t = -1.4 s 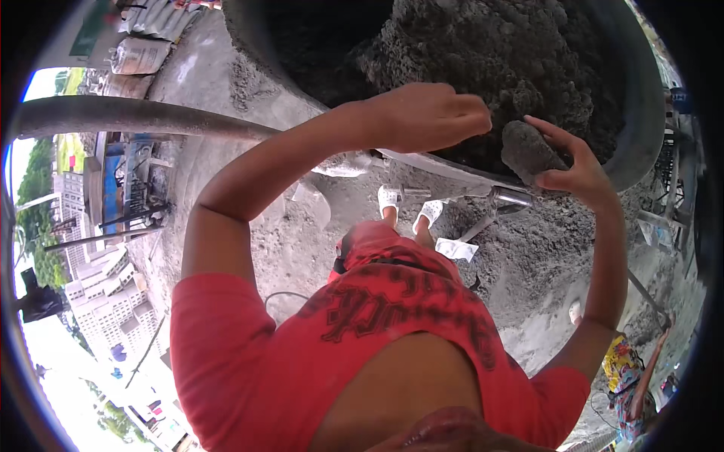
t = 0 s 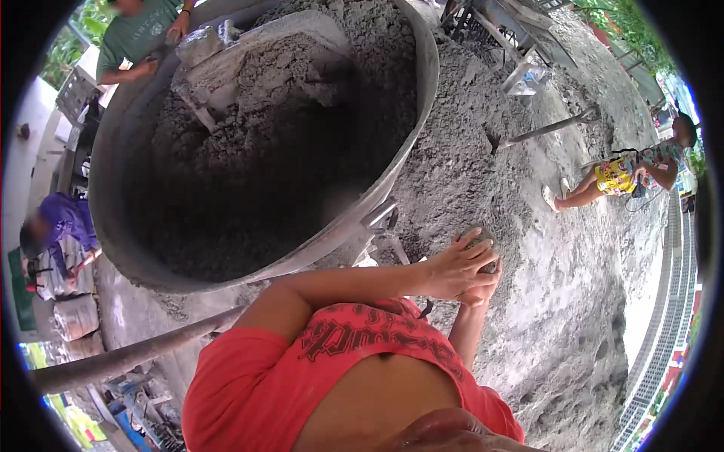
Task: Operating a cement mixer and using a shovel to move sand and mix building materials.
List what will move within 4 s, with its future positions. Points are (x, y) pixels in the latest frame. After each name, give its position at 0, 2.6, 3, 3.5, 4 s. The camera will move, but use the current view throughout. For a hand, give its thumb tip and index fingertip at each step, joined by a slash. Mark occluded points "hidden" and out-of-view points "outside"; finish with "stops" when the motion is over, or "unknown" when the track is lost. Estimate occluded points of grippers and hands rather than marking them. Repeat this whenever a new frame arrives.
left hand: (481, 305)/(495, 277) (327, 221)/(320, 211) (394, 256)/(402, 228) (354, 261)/(387, 257) (324, 327)/(323, 315)
right hand: (504, 263)/(489, 242) (467, 130)/(469, 138) (436, 276)/(419, 275) (382, 302)/(386, 286) (427, 310)/(415, 290)

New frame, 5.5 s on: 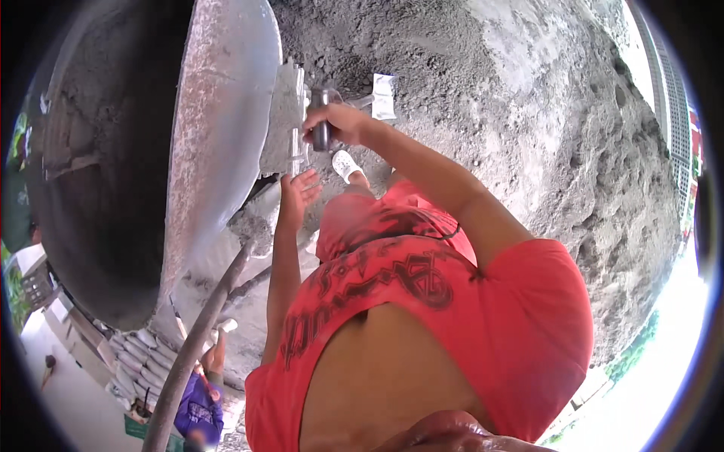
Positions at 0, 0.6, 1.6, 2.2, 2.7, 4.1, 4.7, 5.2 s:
metal D-handle shovel with square blade: (358, 103) (465, 147) (588, 181) (601, 184) (596, 173) (579, 173) (557, 171) (554, 173)
left hand: (289, 172)/(316, 171) (440, 127)/(459, 154) (608, 179)/(604, 193) (619, 165)/(614, 179) (606, 156)/(604, 168) (589, 155)/(588, 166) (577, 153)/(576, 159) (577, 157)/(574, 163)
right hand: (303, 112)/(307, 112) (501, 196)/(491, 187) (610, 197)/(606, 193) (614, 182)/(611, 181) (614, 179)/(614, 178) (586, 180)/(583, 178) (569, 172)/(558, 173) (562, 168)/(563, 171)

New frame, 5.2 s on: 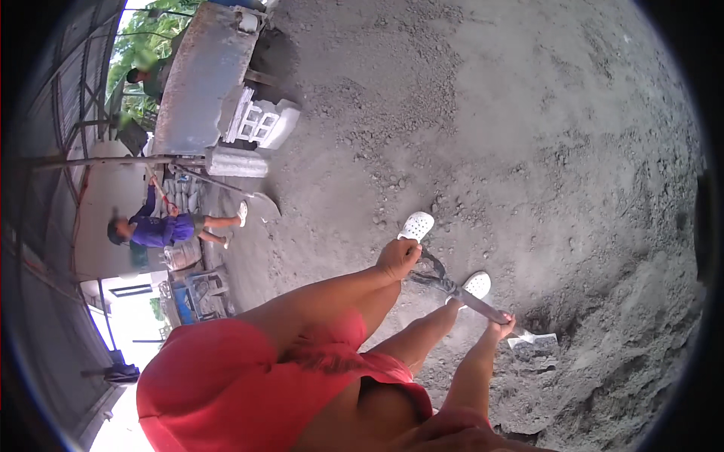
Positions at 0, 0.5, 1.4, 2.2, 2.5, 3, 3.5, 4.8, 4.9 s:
metal D-handle shovel with square blade: (475, 303) (387, 282) (181, 145) (285, 266) (372, 297) (386, 275) (452, 331) (224, 193) (195, 155)
left hand: (419, 248)/(415, 258) (284, 215)/(294, 237) (218, 233)/(217, 225) (226, 223)/(228, 238) (252, 231)/(254, 246) (241, 234)/(246, 248) (358, 284)/(365, 304) (222, 252)/(229, 250) (225, 239)/(234, 238)
right hand: (514, 315)/(510, 321) (454, 288)/(450, 286) (161, 124)/(168, 117) (332, 290)/(334, 273) (443, 299)/(435, 306) (415, 269)/(412, 271) (490, 326)/(487, 329) (217, 143)/(222, 147) (167, 125)/(174, 117)

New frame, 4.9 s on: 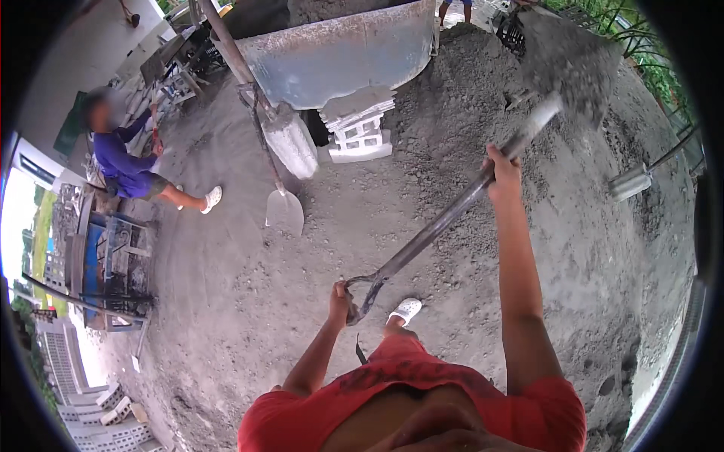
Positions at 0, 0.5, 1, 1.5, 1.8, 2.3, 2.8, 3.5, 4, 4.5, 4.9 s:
metal D-handle shovel with square blade: (464, 203) (420, 197) (448, 335) (445, 350) (482, 384) (478, 386) (441, 388) (431, 164) (450, 316) (433, 355) (460, 403)
left hand: (342, 283)/(353, 287) (298, 303)/(320, 300) (310, 309)/(319, 325) (395, 308)/(399, 329) (472, 348)/(469, 363) (463, 338)/(460, 344) (392, 323)/(390, 321) (380, 271)/(401, 281) (316, 311)/(326, 322) (398, 284)/(398, 305) (470, 372)/(459, 382)
right hand: (488, 145)/(501, 150) (436, 147)/(440, 150) (474, 322)/(473, 327) (454, 345)/(453, 349) (484, 383)/(482, 385) (482, 392)/(481, 394) (458, 399)/(457, 401) (447, 80)/(461, 83) (485, 296)/(484, 300) (442, 356)/(440, 358) (460, 405)/(457, 406)

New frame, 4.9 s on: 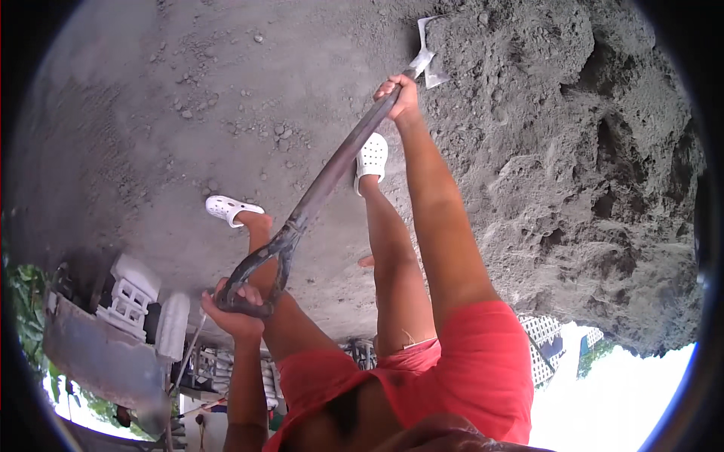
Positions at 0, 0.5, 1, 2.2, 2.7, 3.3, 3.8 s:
metal D-handle shovel with square blade: (348, 150) (349, 144) (283, 283) (150, 379) (199, 348) (410, 443) outside
left hand: (202, 294)/(235, 292) (199, 228)/(215, 224) (186, 309)/(188, 311) (263, 395)/(257, 387) (163, 414)/(181, 411) outside unknown
right hand: (393, 78)/(396, 84) (400, 95)/(402, 99) (361, 213)/(361, 221) (122, 387)/(120, 382) (194, 283)/(198, 276) (476, 315)/(451, 315) (656, 214)/(638, 233)

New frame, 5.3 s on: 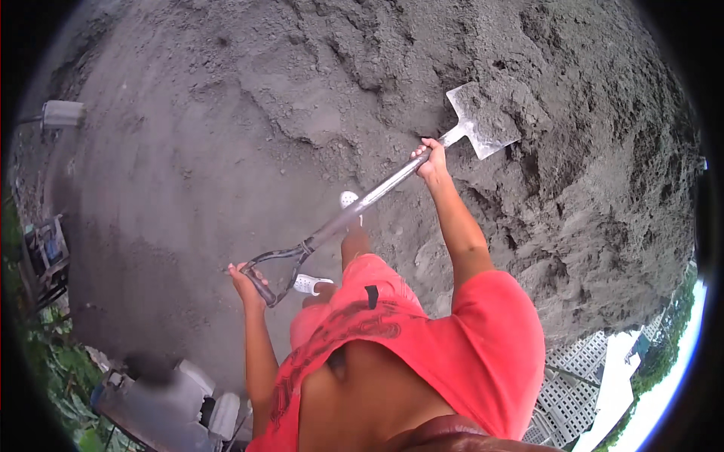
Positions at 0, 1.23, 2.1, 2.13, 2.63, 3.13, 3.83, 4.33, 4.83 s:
metal D-handle shovel with square blade: (382, 190) (241, 385) (208, 443) (212, 439) (245, 425) (294, 408) (264, 347) (245, 274) (337, 134)
left hand: (227, 266)/(247, 265) (265, 420)/(272, 415) outside/(283, 451) outside (228, 450)/(233, 445) (200, 416)/(213, 421) (156, 358)/(167, 368) (141, 335)/(153, 342) (180, 235)/(199, 239)
right hand: (424, 140)/(427, 146) (203, 344)/(207, 347) (187, 440)/(186, 439) (190, 434)/(189, 433) (241, 395)/(244, 398) (321, 379)/(324, 384) (302, 310)/(303, 316) (265, 235)/(268, 241) (365, 99)/(367, 104)

